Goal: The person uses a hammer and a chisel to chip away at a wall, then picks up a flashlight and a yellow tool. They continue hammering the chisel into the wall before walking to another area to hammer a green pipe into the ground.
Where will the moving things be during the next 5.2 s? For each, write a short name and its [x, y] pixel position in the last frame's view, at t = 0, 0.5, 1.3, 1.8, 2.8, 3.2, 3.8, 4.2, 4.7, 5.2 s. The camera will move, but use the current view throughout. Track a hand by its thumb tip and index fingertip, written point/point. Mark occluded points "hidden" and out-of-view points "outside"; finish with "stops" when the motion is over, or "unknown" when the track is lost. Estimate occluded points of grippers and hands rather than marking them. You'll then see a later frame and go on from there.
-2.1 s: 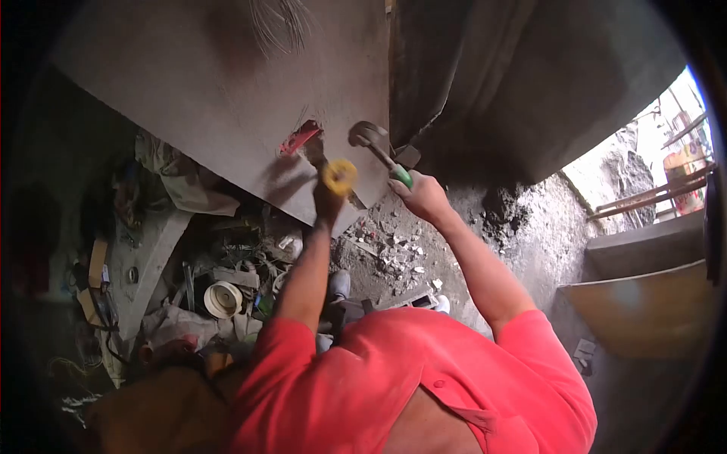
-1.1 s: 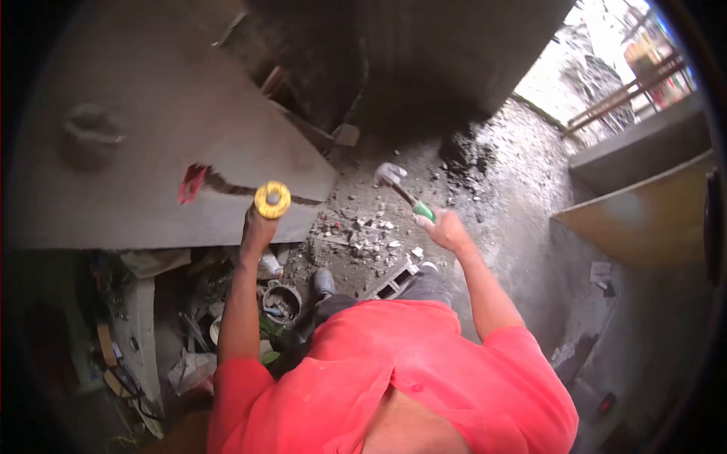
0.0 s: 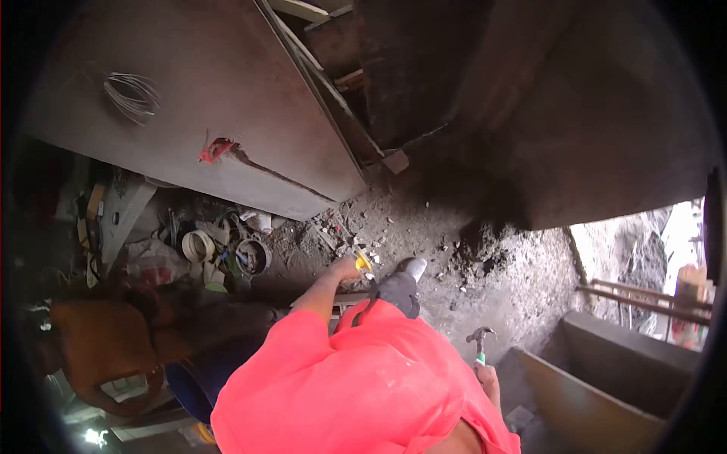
claw hammer with green handle: [480, 355] [511, 320] [522, 318] [473, 335] [457, 279] [420, 244] [344, 220] [356, 206] [430, 289] [460, 350]
chisel with yellow hand guard: [361, 262] [354, 285] [354, 357] [299, 351] [294, 189] [296, 176] [293, 174] [294, 184] [291, 287] [295, 352]
left hand: [361, 276]/[354, 268] [365, 295]/[355, 289] [370, 358]/[365, 363] [314, 352]/[308, 346] [295, 185]/[295, 176] [293, 174]/[292, 167] [286, 175]/[285, 168] [290, 182]/[289, 173] [290, 294]/[290, 286] [306, 359]/[301, 354]
right hand: [476, 358]/[475, 368] [509, 323]/[514, 332] [522, 330]/[526, 331] [472, 347]/[478, 349] [452, 292]/[458, 295] [418, 254]/[422, 260] [324, 224]/[323, 230] [341, 213]/[340, 226] [425, 294]/[435, 304] [454, 357]/[460, 362]

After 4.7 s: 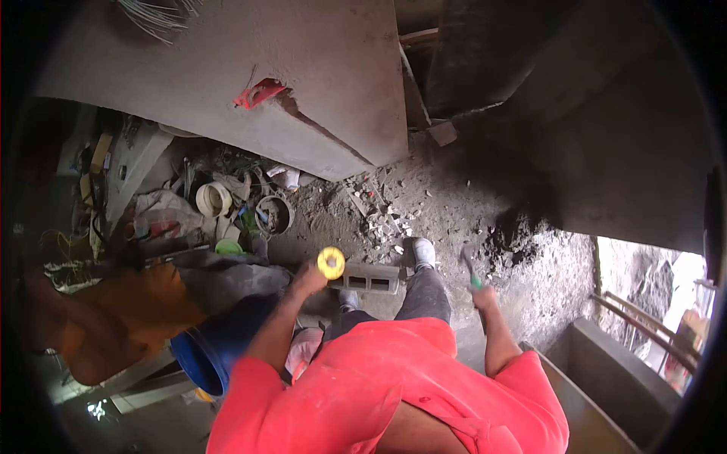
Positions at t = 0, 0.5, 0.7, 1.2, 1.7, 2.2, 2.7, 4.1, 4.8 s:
claw hammer with green handle: [475, 279] [490, 344] [487, 346] [459, 402] [466, 424] outside [452, 450] [459, 451] [458, 445]
chisel with yellow hand guard: [329, 263] [324, 334] [331, 312] [323, 376] [352, 395] [385, 415] [358, 411] [355, 406] [344, 421]
left hand: [328, 271]/[328, 261] [337, 343]/[329, 335] [339, 324]/[331, 320] [330, 380]/[325, 379] [360, 401]/[354, 398] [387, 422]/[380, 418] [364, 417]/[355, 412] [355, 414]/[349, 409] [364, 416]/[360, 412]
right hand: [469, 285]/[476, 296] [482, 350]/[486, 357] [476, 353]/[481, 360] [454, 409]/[458, 414] [458, 429]/[459, 432] outside outside outside [451, 449]/[452, 453]

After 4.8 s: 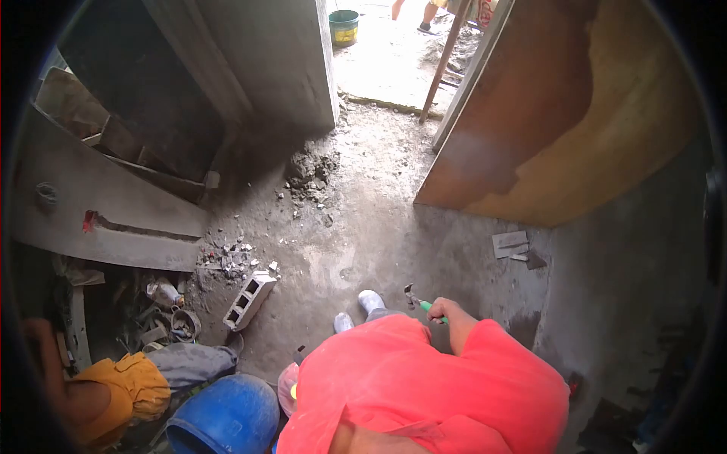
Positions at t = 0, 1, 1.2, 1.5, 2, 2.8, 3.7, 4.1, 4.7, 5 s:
claw hammer with green handle: [424, 304] [426, 307] [428, 307] [430, 308] [439, 298] [408, 172] [403, 75] [395, 61] [401, 66] [407, 66]
chisel with yellow hand guard: [294, 392] [295, 385] [296, 386] [295, 375] [293, 347] [276, 223] [276, 72] [291, 77] [311, 56] [308, 62]
left hand: [302, 372]/[302, 374] [292, 378]/[298, 378] [299, 384]/[302, 384] [302, 381]/[303, 381] [307, 344]/[304, 341] [289, 227]/[288, 223] [289, 72]/[284, 77] [305, 78]/[300, 82] [322, 59]/[320, 60] [318, 64]/[315, 66]
right hand: [429, 316]/[434, 317] [428, 320]/[433, 321] [431, 320]/[437, 321] [432, 321]/[438, 322] [440, 309]/[445, 310] [410, 182]/[415, 184] [407, 77]/[410, 80] [398, 63]/[400, 66] [404, 66]/[405, 70] [404, 68]/[406, 70]

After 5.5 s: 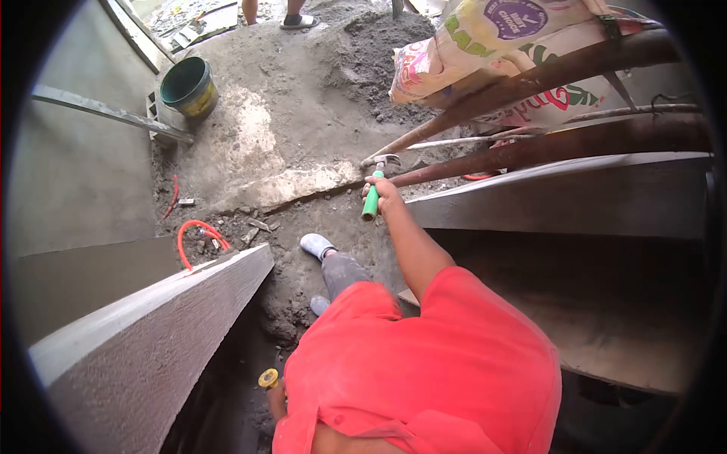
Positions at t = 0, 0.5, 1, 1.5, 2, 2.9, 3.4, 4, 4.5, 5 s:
claw hammer with green handle: [377, 177] [394, 149] [382, 166] [384, 163] [348, 200] [404, 210] [378, 258] [378, 276] [356, 228] [302, 252]
chisel with yellow hand guard: [269, 379] [272, 387] [268, 375] [281, 382] [277, 386] [261, 361] [278, 380] [286, 366] [295, 351] [276, 236]
left hand: [279, 376]/[280, 378] [286, 384]/[287, 386] [276, 374]/[279, 375] [288, 380]/[289, 380] [292, 384]/[292, 384] [276, 357]/[277, 361] [294, 382]/[294, 384] [311, 392]/[311, 394] [307, 354]/[305, 354] [302, 238]/[291, 228]
right hand: [365, 173]/[368, 176] [398, 140]/[399, 140] [382, 150]/[383, 151] [371, 154]/[369, 157] [332, 198]/[334, 199] [400, 195]/[401, 196] [387, 268]/[391, 267] [388, 285]/[390, 285] [358, 243]/[366, 246] [307, 269]/[319, 267]

